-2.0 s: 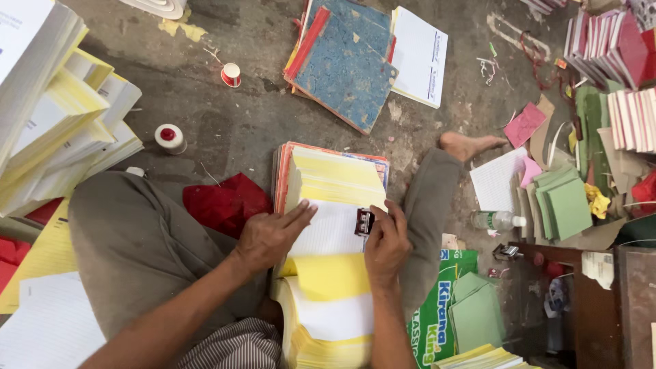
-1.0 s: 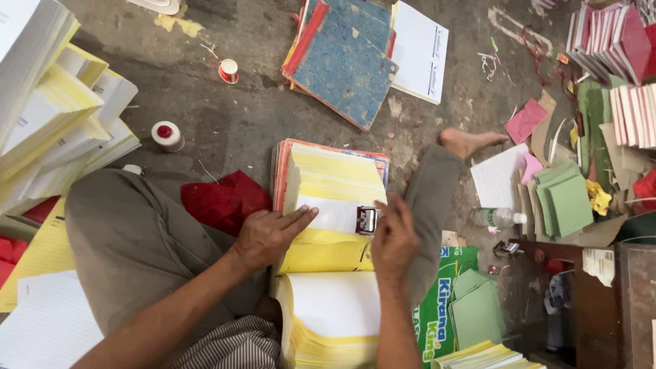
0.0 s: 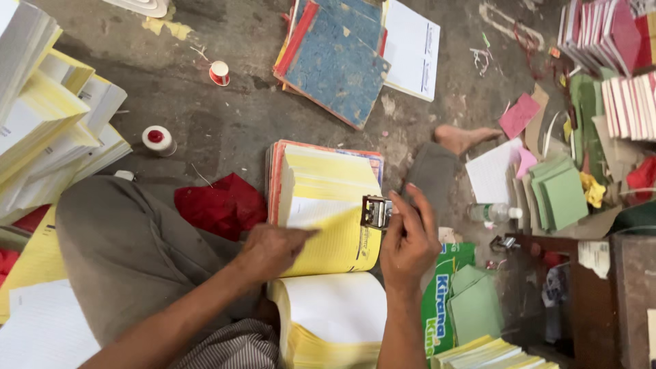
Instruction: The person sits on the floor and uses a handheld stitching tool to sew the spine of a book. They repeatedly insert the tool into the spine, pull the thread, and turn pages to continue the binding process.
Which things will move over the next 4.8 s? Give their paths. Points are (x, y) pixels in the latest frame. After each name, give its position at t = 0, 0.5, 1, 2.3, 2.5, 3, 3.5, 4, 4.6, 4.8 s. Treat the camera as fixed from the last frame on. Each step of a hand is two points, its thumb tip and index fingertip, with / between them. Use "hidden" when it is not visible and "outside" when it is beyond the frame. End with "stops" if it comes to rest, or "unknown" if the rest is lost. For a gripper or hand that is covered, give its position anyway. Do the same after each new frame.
metal hand numbering stamp: (377, 212) (376, 208) (375, 208) (374, 220) (378, 209) (397, 219) (389, 214) (389, 214) (371, 216) (390, 206)
left hand: (302, 240)/(321, 227) (296, 244)/(318, 227) (291, 256)/(320, 240) (291, 227)/(310, 209) (305, 259)/(325, 245) (296, 237)/(308, 222) (296, 247)/(310, 240) (304, 280)/(325, 278) (290, 226)/(307, 209) (294, 229)/(310, 218)
right hand: (402, 214)/(397, 197) (404, 213)/(397, 197) (405, 212)/(398, 197) (393, 214)/(388, 198) (402, 211)/(396, 196) (424, 213)/(421, 199) (416, 204)/(413, 190) (414, 203)/(411, 190) (387, 211)/(382, 193) (419, 206)/(416, 194)

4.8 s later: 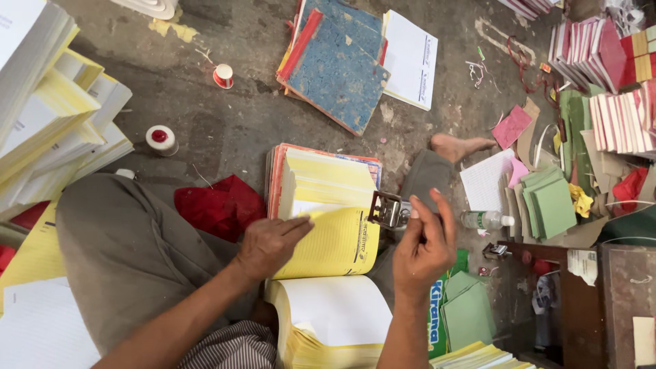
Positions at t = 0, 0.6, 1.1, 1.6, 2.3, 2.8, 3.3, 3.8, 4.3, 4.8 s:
metal hand numbering stamp: (390, 211) (373, 219) (380, 212) (418, 209) (387, 211) (394, 218) stops
thick stack of yellow and white pages: (326, 264) (330, 258) (328, 260) (328, 263) (328, 245) (320, 231) (320, 213) (327, 233) (334, 251) (335, 261)
left hand: (294, 234)/(311, 223) (288, 230)/(306, 213) (313, 270)/(323, 251) (284, 221)/(301, 210) (281, 267)/(284, 246) (299, 233)/(270, 201) (287, 206)/(257, 170) (294, 225)/(281, 185) (320, 276)/(320, 251) (308, 216)/(307, 196)
right hand: (418, 212)/(415, 200) (388, 214)/(384, 197) (403, 206)/(400, 191) (440, 210)/(441, 199) (382, 210)/(399, 190) (368, 213)/(350, 213) (367, 204)/(340, 199) (362, 221)/(365, 205) (358, 275)/(350, 285) (322, 230)/(324, 214)

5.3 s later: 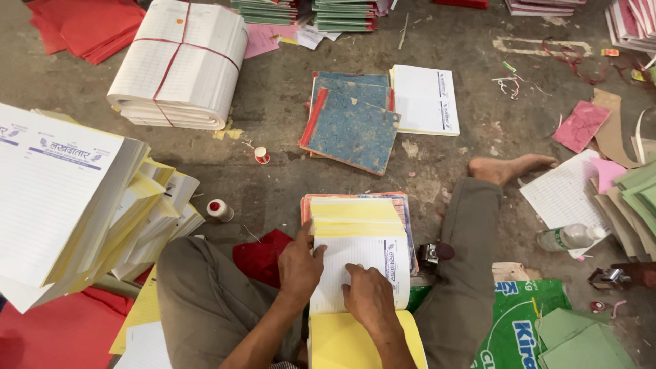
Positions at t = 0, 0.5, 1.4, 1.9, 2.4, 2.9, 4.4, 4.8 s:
metal hand numbering stamp: (435, 254) (435, 254) (435, 254) (438, 247) (390, 257) (382, 247) hidden hidden
thick stack of yellow and white pages: (359, 299) (360, 302) (364, 305) (357, 301) (359, 300) (349, 299) (362, 286) (364, 293)
left hand: (323, 248)/(309, 223) (331, 219)/(319, 232) (316, 234)/(312, 225) (331, 293)/(335, 287) (317, 272)/(332, 251) (314, 272)/(327, 250) (348, 259)/(317, 225) (350, 261)/(318, 230)
right hand: (346, 287)/(349, 268) (344, 287)/(345, 270) (432, 241)/(436, 234) (443, 242)/(443, 235) (406, 253)/(402, 243) (402, 239)/(399, 228) (383, 164)/(387, 171) (398, 148)/(405, 143)

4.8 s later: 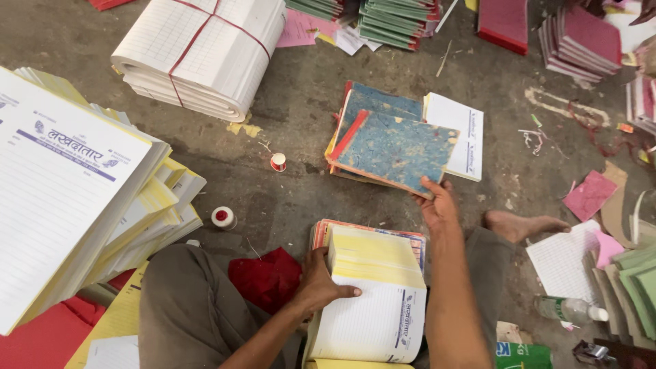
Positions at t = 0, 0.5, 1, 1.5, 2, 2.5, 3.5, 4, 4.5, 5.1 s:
thick stack of yellow and white pages: (369, 333) (369, 345) (369, 348) (370, 360) outside outside (402, 354) (383, 341) (369, 339) outside
blue hardcover book with red spine: (395, 152) (505, 221) (526, 259) (463, 206) (375, 226) (366, 266) (364, 285) stops
blue hardcover book with red spine: (382, 109) (382, 109) (382, 109) (382, 109) (382, 109) (382, 109) (382, 109) (387, 129) (361, 130) (361, 234)
left hand: (359, 296)/(324, 250) (361, 295)/(325, 249) (355, 285)/(330, 247) (358, 306)/(320, 245) outside/(349, 324) outside/(350, 354) (357, 355)/(357, 332) (366, 360)/(366, 341) (354, 345)/(354, 321) outside/(344, 344)
right hand: (424, 178)/(431, 173) (539, 298)/(556, 270) (540, 335)/(566, 306) (484, 256)/(500, 232) (419, 259)/(418, 239) (412, 288)/(413, 268) (431, 177)/(433, 173) (406, 163)/(432, 166) (382, 142)/(388, 154) (424, 255)/(425, 239)

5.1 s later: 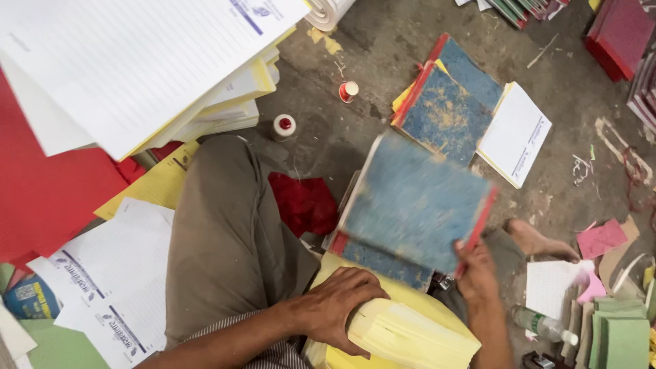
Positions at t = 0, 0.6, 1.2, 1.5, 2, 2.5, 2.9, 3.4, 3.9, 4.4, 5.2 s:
metal hand numbering stamp: (443, 281) (443, 281) (443, 281) (443, 281) (443, 281) (443, 281) (443, 281) (491, 299) (469, 312) (487, 310) (489, 310)
thick stack of yellow and white pages: (400, 328) (405, 343) (401, 313) (401, 311) (394, 309) (387, 300) (415, 313) (406, 310) (398, 314) stops
blue hardcover book with red spine: (418, 203) (403, 235) (430, 199) stops
left hand: (363, 358)/(385, 297) (365, 367)/(387, 304) (402, 273)/(384, 204) (401, 253)/(375, 206) (400, 248)/(380, 207) (390, 257)/(362, 216) (391, 278)/(399, 245) (378, 270)/(398, 261) (368, 267)/(396, 260) (372, 268)/(398, 259) (374, 269)/(398, 262)
right hand: (457, 244)/(461, 230) (431, 269)/(432, 258) (493, 318)/(498, 304) (447, 300)/(481, 288) (449, 267)/(464, 247) (459, 292)/(432, 266) (489, 281)/(505, 277) (498, 299)/(503, 294) (482, 311)/(492, 303) (506, 313)/(518, 305) (506, 315)/(515, 305)

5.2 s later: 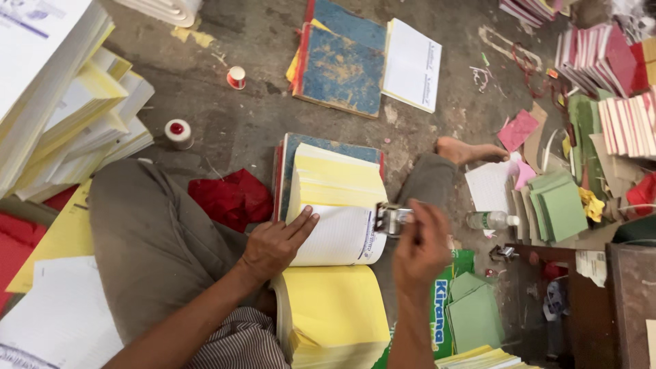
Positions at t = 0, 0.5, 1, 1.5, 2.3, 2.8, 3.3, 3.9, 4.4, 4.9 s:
metal hand numbering stamp: (394, 219) (390, 222) (390, 219) (405, 220) (393, 219) (400, 218) (411, 226) (406, 224) (379, 226) (392, 222)
left hand: (296, 230)/(314, 215) (320, 285)/(334, 266) (307, 234)/(317, 223) (298, 230)/(313, 217) (305, 235)/(320, 223) (315, 267)/(326, 260) (296, 236)/(312, 230) (310, 324)/(336, 300) (298, 238)/(314, 222) (310, 246)/(317, 228)
right hand: (409, 218)/(412, 205) (408, 213)/(410, 202) (404, 215)/(407, 200) (424, 221)/(426, 208) (407, 216)/(408, 203) (419, 212)/(422, 201) (433, 220)/(438, 209) (426, 216)/(430, 204) (392, 216)/(393, 203) (412, 216)/(413, 202)

